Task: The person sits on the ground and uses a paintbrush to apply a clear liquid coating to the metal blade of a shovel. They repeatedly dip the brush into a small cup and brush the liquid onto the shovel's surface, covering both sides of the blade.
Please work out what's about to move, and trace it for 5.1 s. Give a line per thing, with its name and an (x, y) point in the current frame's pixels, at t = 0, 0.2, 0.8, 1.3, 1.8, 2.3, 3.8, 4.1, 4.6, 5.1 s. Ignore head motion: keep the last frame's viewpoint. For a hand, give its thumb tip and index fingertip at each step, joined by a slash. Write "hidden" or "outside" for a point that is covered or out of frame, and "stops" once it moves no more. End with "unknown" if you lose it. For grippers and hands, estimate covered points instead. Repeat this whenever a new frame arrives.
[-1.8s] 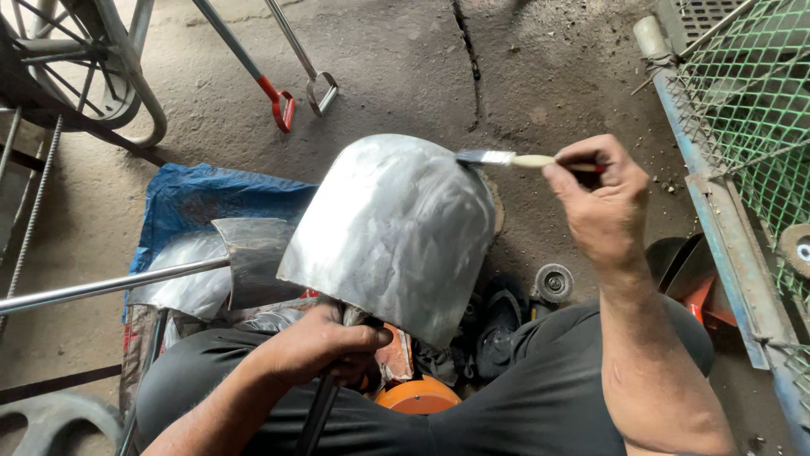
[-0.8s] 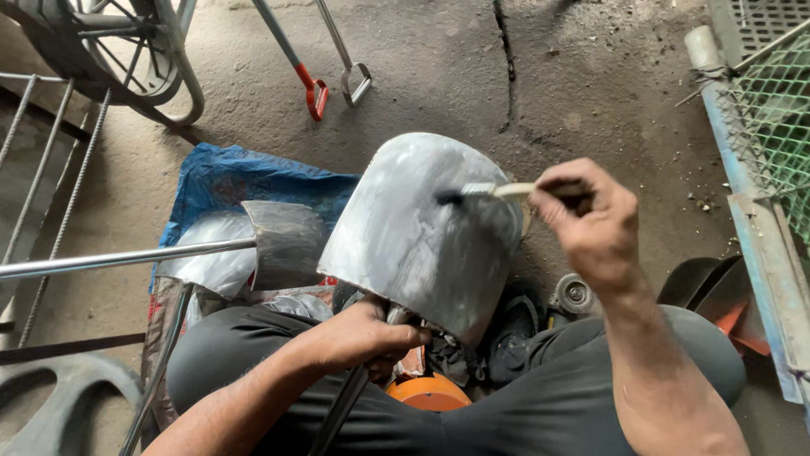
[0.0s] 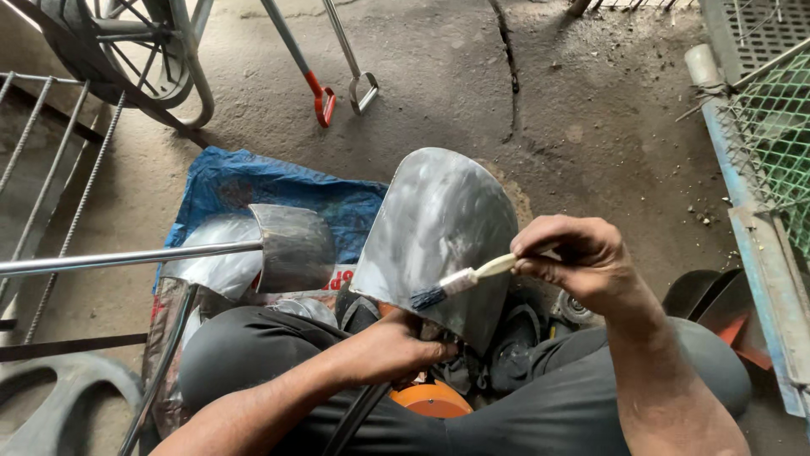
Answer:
steel shovel with polished blade: (433, 253) (434, 260) (442, 266) (446, 270) (431, 256) (430, 258) (421, 249) (398, 225) (395, 221) (381, 217)
small paintbrush with red-tipped handle: (491, 267) (527, 187) (483, 215) (487, 182) (548, 183) (458, 221) (580, 195) (567, 228) (522, 308) (639, 161)
left hand: (449, 353)/(444, 346) (450, 357)/(448, 338) (458, 366)/(462, 334) (463, 366)/(461, 347) (448, 358)/(452, 334) (458, 359)/(459, 334) (408, 333)/(396, 343) (393, 308)/(368, 321) (391, 304)/(364, 317) (401, 303)/(384, 320)
right hand: (531, 268)/(528, 254) (549, 191)/(553, 187) (516, 217)/(514, 218) (506, 192)/(510, 188) (563, 182)/(570, 184) (478, 240)/(488, 230) (599, 206)/(608, 199) (593, 242)/(602, 230) (562, 317)/(560, 301) (678, 176)/(683, 177)

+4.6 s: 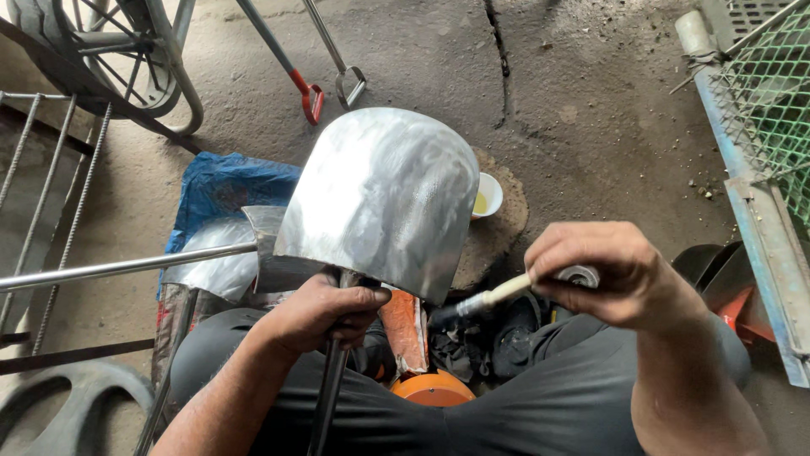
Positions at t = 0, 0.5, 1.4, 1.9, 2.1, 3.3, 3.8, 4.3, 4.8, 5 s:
steel shovel with polished blade: (380, 213) (366, 210) (331, 191) (339, 141) (323, 159) (325, 166) (296, 205) (290, 205) (307, 160) (307, 148)
small paintbrush with red-tipped handle: (506, 290) (619, 133) (369, 351) (337, 321) (333, 316) (339, 281) (493, 301) (536, 174) (502, 200) (490, 203)
left hand: (381, 295)/(355, 310) (392, 293)/(377, 312) (356, 258)/(346, 232) (339, 230)/(349, 209) (330, 254)/(340, 225) (230, 425)/(199, 375) outside/(9, 331) (160, 120)/(172, 136) (145, 138)/(173, 151) (167, 138)/(196, 151)
right hand: (547, 297)/(542, 280) (660, 145)/(665, 145) (359, 369)/(343, 360) (297, 332)/(280, 324) (299, 329)/(282, 315) (288, 297)/(277, 301) (439, 298)/(415, 291) (555, 180)/(553, 175) (510, 204)/(515, 198) (493, 204)/(499, 196)

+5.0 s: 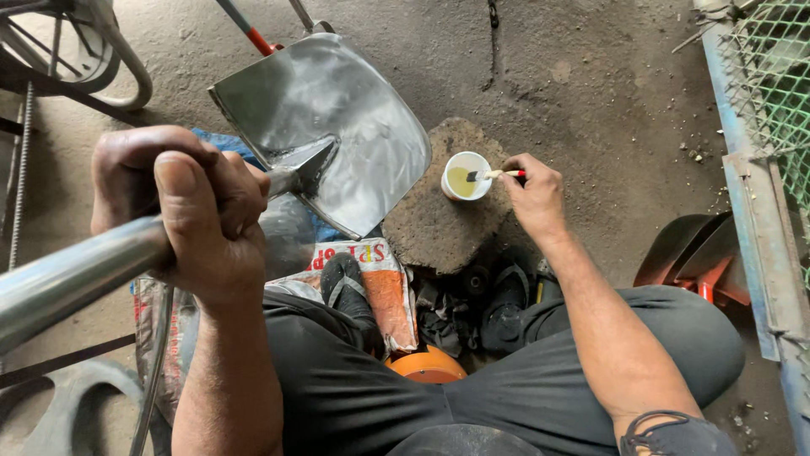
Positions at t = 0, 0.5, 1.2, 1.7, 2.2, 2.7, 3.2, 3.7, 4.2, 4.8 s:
steel shovel with polished blade: (319, 155) (337, 148) (341, 160) (347, 167) (373, 180) (382, 188) (384, 193) (390, 194) (374, 182) (353, 166)
small paintbrush with red-tipped handle: (497, 174) (489, 174) (494, 169) (532, 139) (481, 172) (456, 215) (475, 187) (447, 217) (462, 219) (498, 174)
left hand: (168, 165)/(199, 167) (199, 167)/(222, 173) (202, 167)/(231, 177) (185, 174)/(216, 184) (198, 188)/(226, 186) (169, 176)/(211, 184) (161, 176)/(203, 187) (208, 186)/(243, 195) (206, 186)/(238, 191) (176, 203)/(207, 200)
right hand: (501, 174)/(507, 165) (490, 175)/(495, 167) (496, 172)/(505, 169) (563, 134)/(566, 139) (499, 173)/(501, 176) (484, 205)/(488, 205) (497, 187)/(503, 194) (476, 212)/(478, 215) (480, 213)/(489, 219) (513, 178)/(524, 184)

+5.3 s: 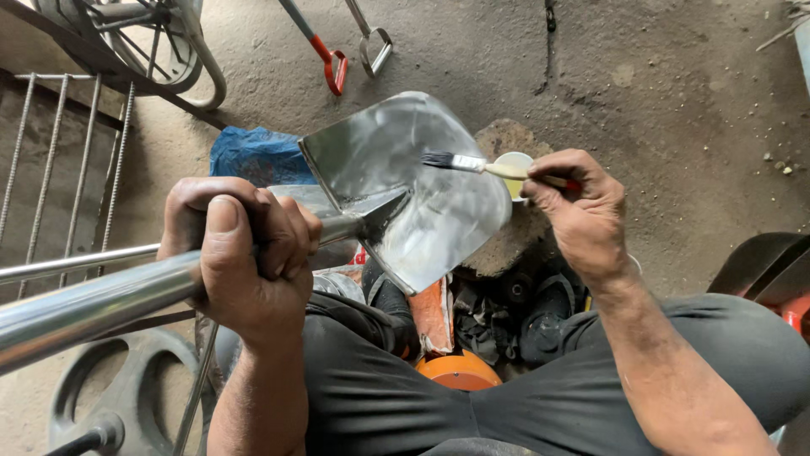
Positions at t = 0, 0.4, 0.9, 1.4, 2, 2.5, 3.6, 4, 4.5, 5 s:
steel shovel with polished blade: (394, 203) (420, 230) (439, 226) (434, 224) (438, 231) (447, 234) (450, 236) (447, 236) (450, 237) (463, 246)
small paintbrush with red-tipped handle: (502, 170) (486, 174) (480, 156) (483, 188) (475, 174) (463, 184) (474, 213) (491, 191) (503, 202) (462, 181)
left hand: (223, 210)/(258, 210) (258, 223)/(288, 223) (279, 240)/(311, 242) (277, 233)/(306, 235) (282, 231)/(310, 233) (289, 232)/(320, 238) (292, 236)/(322, 242) (293, 238)/(322, 247) (314, 252)/(341, 259) (327, 246)/(351, 257)
right hand: (527, 186)/(533, 173) (509, 185)/(507, 176) (498, 172)/(494, 168) (522, 198)/(500, 194) (513, 192)/(498, 186) (498, 195)/(486, 188) (525, 216)/(496, 209) (533, 195)/(509, 192) (550, 200)/(526, 194) (499, 190)/(490, 180)

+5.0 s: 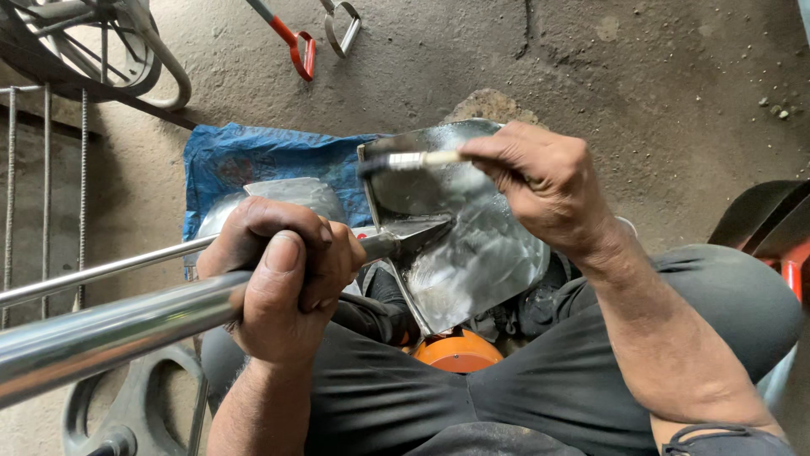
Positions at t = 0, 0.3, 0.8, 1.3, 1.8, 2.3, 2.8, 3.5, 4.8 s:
steel shovel with polished blade: (434, 229) (436, 234) (438, 231) (439, 230) (424, 218) (402, 194) (393, 180) (378, 189) (396, 189)
small paintbrush with red-tipped handle: (438, 158) (435, 210) (445, 151) (445, 178) (465, 203) (492, 167) (450, 189) (470, 235) (466, 182)
left hand: (283, 245)/(316, 253) (298, 242)/(327, 247) (328, 239)/(351, 245) (320, 239)/(343, 245) (280, 253)/(308, 254) (239, 220)/(268, 215) (225, 209)/(254, 200) (258, 208)/(286, 201) (254, 243)/(275, 221)
right hand: (477, 164)/(467, 154) (470, 214)/(461, 203) (473, 158)/(472, 149) (477, 178)/(465, 174) (513, 208)/(489, 197) (520, 178)/(514, 169) (489, 194)/(479, 185) (493, 231)/(481, 219) (510, 169)/(504, 165)

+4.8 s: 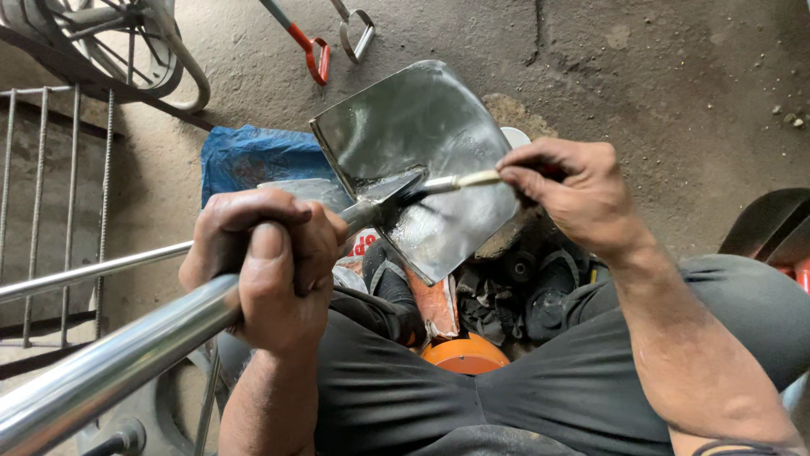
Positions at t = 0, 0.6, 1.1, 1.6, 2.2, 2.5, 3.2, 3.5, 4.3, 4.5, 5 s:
steel shovel with polished blade: (406, 184) (419, 191) (437, 200) (454, 216) (453, 210) (445, 205) (421, 211) (422, 217) (384, 197) (371, 183) (354, 163)
small paintbrush with red-tipped handle: (473, 180) (488, 164) (462, 174) (456, 193) (522, 116) (510, 127) (469, 164) (503, 137) (536, 147) (526, 148) (528, 141)
left hand: (266, 235)/(287, 214) (283, 254)/(314, 238) (334, 289)/(347, 271) (374, 288)/(384, 269) (347, 286)/(359, 269) (302, 267)/(327, 250) (255, 262)/(279, 240) (286, 266)/(306, 246) (224, 262)/(235, 243) (219, 266)/(231, 247) (210, 269)/(220, 246)
right hand: (518, 167)/(511, 164) (525, 161)/(517, 153) (501, 182)/(495, 175) (491, 185)/(491, 181) (539, 127)/(542, 122) (523, 136)/(531, 136) (498, 167)/(494, 160) (505, 139)/(511, 135) (550, 143)/(555, 136) (535, 147)/(540, 141) (540, 139)/(544, 139)

